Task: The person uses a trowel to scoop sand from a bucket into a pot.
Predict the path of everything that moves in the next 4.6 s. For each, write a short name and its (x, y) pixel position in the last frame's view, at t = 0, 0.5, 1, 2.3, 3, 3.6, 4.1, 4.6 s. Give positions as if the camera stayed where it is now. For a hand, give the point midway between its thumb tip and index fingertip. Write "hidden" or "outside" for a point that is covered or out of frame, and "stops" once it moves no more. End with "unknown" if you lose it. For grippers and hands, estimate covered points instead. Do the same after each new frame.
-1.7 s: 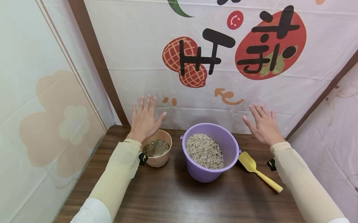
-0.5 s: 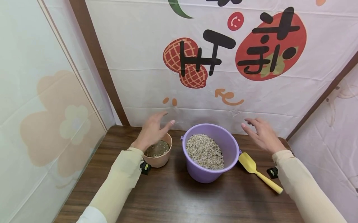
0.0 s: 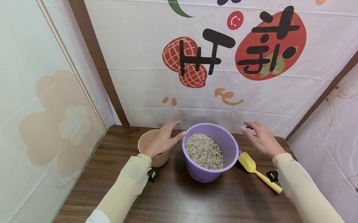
left hand: (176, 127) (182, 136) (183, 142) stops
right hand: (235, 126) (235, 127) (236, 128) (249, 151) (253, 163) (257, 173) (256, 177) (255, 180)

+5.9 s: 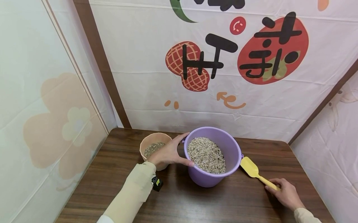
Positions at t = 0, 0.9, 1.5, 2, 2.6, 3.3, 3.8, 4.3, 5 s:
yellow plastic trowel: (259, 177) (259, 177) (259, 176) (260, 175) (263, 172) (269, 165) (273, 161) (274, 157) (275, 150)
right hand: (260, 183) (261, 181) (260, 180) (261, 179) (266, 177) (272, 172) (277, 168) (278, 164) (280, 157)

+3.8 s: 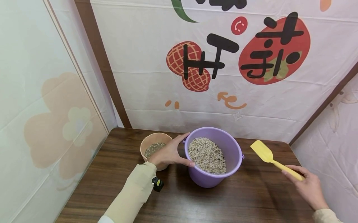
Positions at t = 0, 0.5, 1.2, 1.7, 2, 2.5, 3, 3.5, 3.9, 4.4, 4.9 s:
yellow plastic trowel: (274, 162) (275, 158) (276, 150) (271, 144) (267, 144) (260, 144) (254, 142) (249, 140) (243, 140) (238, 143) (231, 146)
right hand: (278, 169) (279, 164) (281, 157) (276, 152) (272, 150) (265, 150) (259, 147) (255, 145) (250, 144) (244, 145) (236, 147)

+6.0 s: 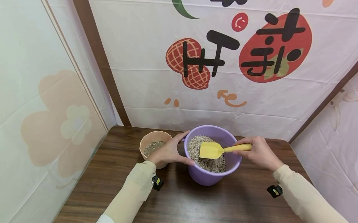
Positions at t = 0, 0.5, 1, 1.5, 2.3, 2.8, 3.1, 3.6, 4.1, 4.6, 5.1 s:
yellow plastic trowel: (224, 150) (222, 150) (220, 150) (219, 150) (217, 148) (216, 147) (215, 146) (214, 146) (215, 146) (220, 143) (227, 140)
right hand: (226, 150) (223, 150) (221, 149) (221, 147) (218, 143) (216, 141) (215, 140) (214, 140) (217, 141) (225, 140) (234, 137)

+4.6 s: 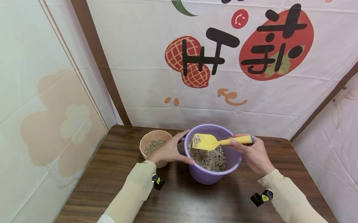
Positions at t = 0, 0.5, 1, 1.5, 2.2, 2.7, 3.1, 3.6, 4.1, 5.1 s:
yellow plastic trowel: (220, 142) (227, 139) (237, 136) (243, 137) (243, 137) (243, 137) (243, 138) (242, 137) (241, 136) (218, 129)
right hand: (225, 139) (234, 136) (246, 134) (252, 136) (252, 136) (252, 136) (252, 137) (251, 136) (251, 136) (226, 127)

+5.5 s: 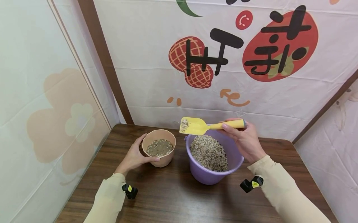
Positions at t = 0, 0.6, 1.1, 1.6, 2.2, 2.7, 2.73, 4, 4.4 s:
yellow plastic trowel: (210, 127) (197, 127) (188, 127) (184, 126) (181, 126) (180, 128) (180, 128) (184, 125) (187, 123)
right hand: (217, 123) (201, 123) (191, 122) (186, 120) (181, 121) (178, 123) (178, 123) (185, 120) (191, 118)

